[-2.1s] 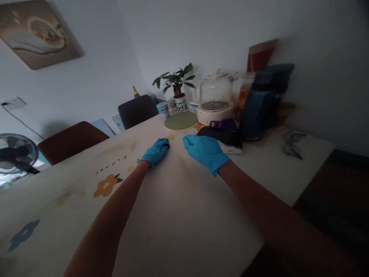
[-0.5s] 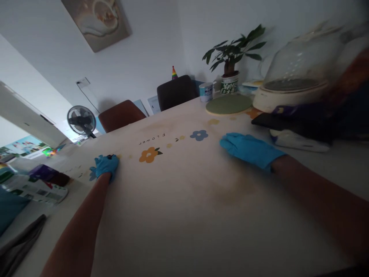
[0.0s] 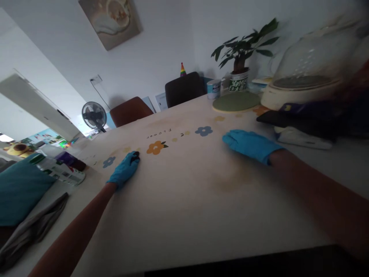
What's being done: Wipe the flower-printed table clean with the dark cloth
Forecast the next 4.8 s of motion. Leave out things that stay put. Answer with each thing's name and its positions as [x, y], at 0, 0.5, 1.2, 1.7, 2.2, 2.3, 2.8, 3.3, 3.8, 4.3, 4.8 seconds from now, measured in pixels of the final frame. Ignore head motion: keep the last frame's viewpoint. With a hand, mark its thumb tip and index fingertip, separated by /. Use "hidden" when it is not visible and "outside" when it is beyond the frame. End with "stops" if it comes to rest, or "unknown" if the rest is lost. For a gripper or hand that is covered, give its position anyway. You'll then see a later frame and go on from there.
small dark cloth: [135, 158] [186, 176] [175, 163] [169, 156] [147, 168] [147, 177] [144, 178] [142, 156] [138, 169] [130, 194] [150, 148]
left hand: [137, 159]/[137, 153] [185, 184]/[187, 171] [259, 183]/[265, 177] [172, 162]/[174, 154] [149, 167]/[151, 162] [149, 169]/[150, 161] [106, 162]/[111, 161] [96, 165]/[100, 163] [95, 166]/[101, 164] [94, 166]/[100, 165] [97, 165]/[102, 164]

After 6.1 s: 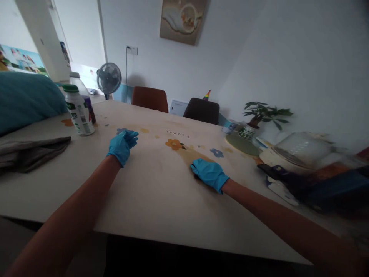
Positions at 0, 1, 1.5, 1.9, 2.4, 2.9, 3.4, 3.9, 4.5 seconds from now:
small dark cloth: [197, 173] [153, 137] [168, 136] [186, 143] [212, 153] [228, 176] [220, 200] [193, 182] [189, 147]
right hand: [192, 166]/[194, 168] [148, 131]/[153, 134] [166, 132]/[167, 133] unknown

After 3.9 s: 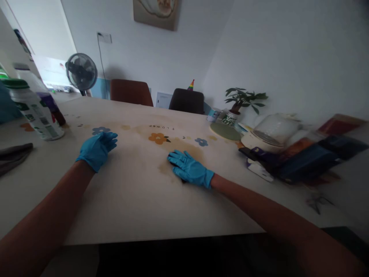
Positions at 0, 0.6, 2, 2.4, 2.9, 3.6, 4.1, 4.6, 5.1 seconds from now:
small dark cloth: [179, 173] [175, 139] [132, 170] [150, 140] [169, 138] [159, 168] [118, 150] [156, 134] [180, 143]
right hand: [171, 170]/[166, 159] [171, 135]/[170, 129] [118, 165]/[114, 153] [144, 134]/[142, 128] [166, 133]/[164, 127] [148, 165]/[142, 153] [112, 142]/[109, 134] [154, 127]/[152, 122] [178, 136]/[178, 130]

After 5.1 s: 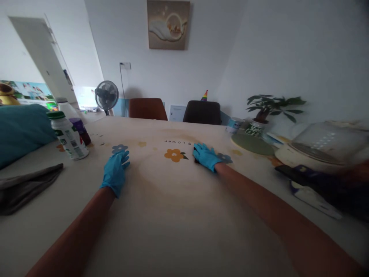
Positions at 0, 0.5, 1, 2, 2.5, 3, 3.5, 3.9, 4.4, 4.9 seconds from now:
small dark cloth: [197, 159] [205, 145] [202, 148] [195, 155] [183, 141] [159, 147] [159, 173] [173, 192] [148, 176] [150, 148]
left hand: [122, 154]/[126, 152] [135, 161]/[137, 159] [141, 166]/[140, 161] [146, 165]/[141, 163] [143, 167]/[143, 163] [131, 164]/[136, 156] [128, 161]/[133, 153] [133, 160]/[137, 157] unknown
right hand: [195, 151]/[194, 145] [204, 143]/[203, 142] unknown

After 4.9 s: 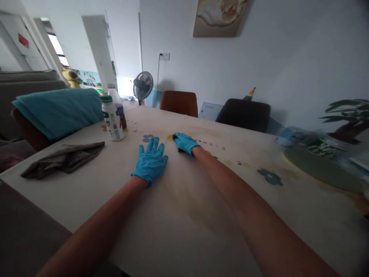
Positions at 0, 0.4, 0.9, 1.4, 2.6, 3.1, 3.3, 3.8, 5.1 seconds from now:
small dark cloth: [178, 144] [191, 147] [208, 185] [235, 183] [251, 185] [216, 200] [191, 193] [166, 154] [217, 175]
left hand: [164, 157]/[162, 145] [165, 158]/[162, 147] [166, 159]/[162, 151] [165, 160]/[162, 153] [165, 159]/[162, 155] [161, 153]/[162, 155] [156, 144]/[159, 148] [153, 139]/[157, 140] [154, 141]/[159, 151]
right hand: [173, 137]/[173, 135] [186, 140]/[185, 137] [204, 185]/[195, 171] [229, 180]/[223, 169] [248, 181]/[241, 170] [210, 196]/[208, 178] [185, 191]/[181, 174] [160, 149]/[159, 145] [213, 172]/[209, 162]

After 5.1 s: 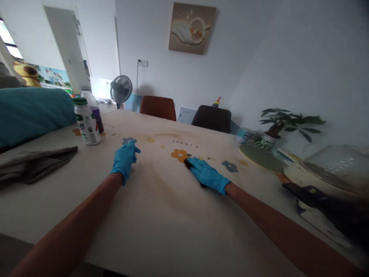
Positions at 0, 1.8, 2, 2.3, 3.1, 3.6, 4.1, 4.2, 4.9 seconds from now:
small dark cloth: [192, 169] [149, 143] [149, 151] [148, 167] [197, 167] [221, 175] [197, 193] [188, 192] [236, 199]
left hand: [133, 142]/[138, 151] [128, 154]/[133, 151] [127, 152]/[131, 149] [124, 151]/[127, 148] [130, 153]/[129, 153] [132, 154]/[129, 156] stops
right hand: [188, 167]/[186, 159] [148, 142]/[141, 136] unknown

